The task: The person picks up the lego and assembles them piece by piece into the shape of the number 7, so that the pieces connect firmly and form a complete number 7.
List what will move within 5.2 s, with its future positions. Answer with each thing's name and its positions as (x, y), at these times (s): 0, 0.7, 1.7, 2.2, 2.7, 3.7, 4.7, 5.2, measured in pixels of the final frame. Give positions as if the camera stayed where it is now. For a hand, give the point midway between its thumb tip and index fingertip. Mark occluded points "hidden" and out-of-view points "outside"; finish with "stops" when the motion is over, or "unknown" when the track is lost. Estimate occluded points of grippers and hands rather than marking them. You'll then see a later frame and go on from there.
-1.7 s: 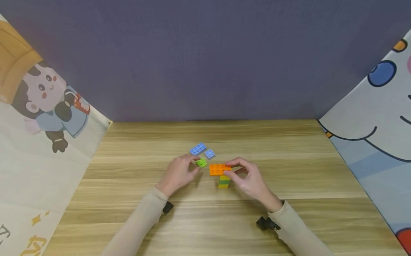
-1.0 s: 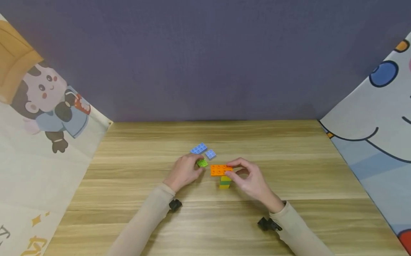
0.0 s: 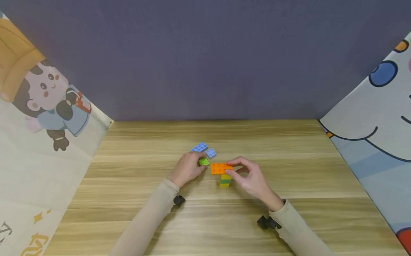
left hand: (208, 163) (208, 162) (210, 168) (212, 170) stops

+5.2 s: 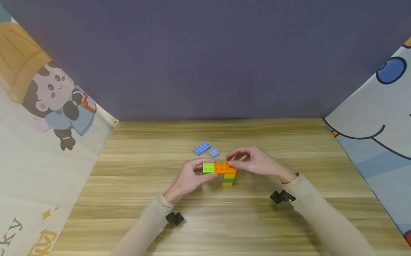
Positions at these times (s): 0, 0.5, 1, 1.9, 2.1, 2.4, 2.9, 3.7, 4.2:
right hand: (230, 163) (227, 156) (224, 151) (209, 145) (207, 146) stops

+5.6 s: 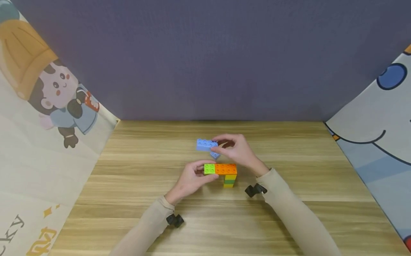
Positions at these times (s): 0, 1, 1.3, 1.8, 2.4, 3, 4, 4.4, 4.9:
long blue lego brick: (207, 145) (212, 159) (214, 163) (215, 167) stops
right hand: (213, 147) (219, 161) (220, 166) (221, 169) stops

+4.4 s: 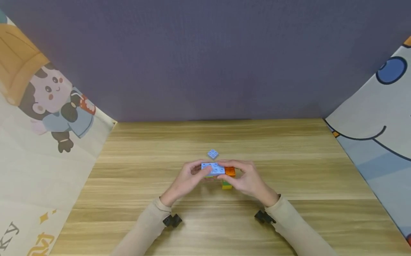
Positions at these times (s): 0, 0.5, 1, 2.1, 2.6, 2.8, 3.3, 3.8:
right hand: (220, 174) (221, 170) (223, 167) (217, 152) (214, 153) (215, 153) (214, 153) (217, 150)

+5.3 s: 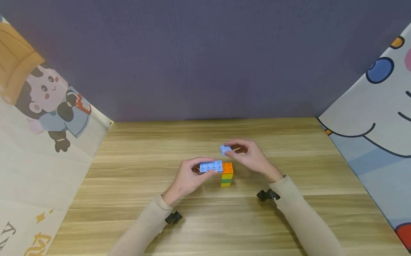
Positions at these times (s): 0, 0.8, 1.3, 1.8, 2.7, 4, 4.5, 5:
long blue lego brick: (211, 166) (210, 164) (210, 164) (210, 164) (210, 164) (210, 164) (210, 163) (210, 158)
small blue square lego brick: (225, 150) (228, 156) (229, 159) (227, 161) (226, 162) (226, 163) (226, 162) (226, 158)
left hand: (217, 168) (217, 165) (216, 165) (216, 165) (217, 165) (207, 166) (207, 165) (205, 159)
right hand: (226, 150) (229, 158) (231, 161) (229, 163) (227, 166) (229, 164) (228, 173) (229, 171)

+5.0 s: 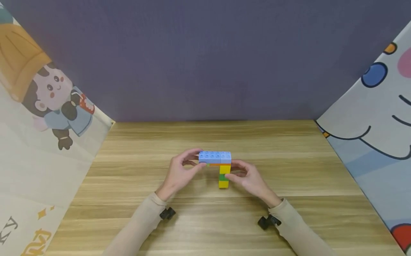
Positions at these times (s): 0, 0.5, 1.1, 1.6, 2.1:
lime green square lego plate: (205, 165) (205, 157) (206, 155) stops
small blue square lego brick: (225, 157) (225, 150) stops
right hand: (228, 170) (230, 164) stops

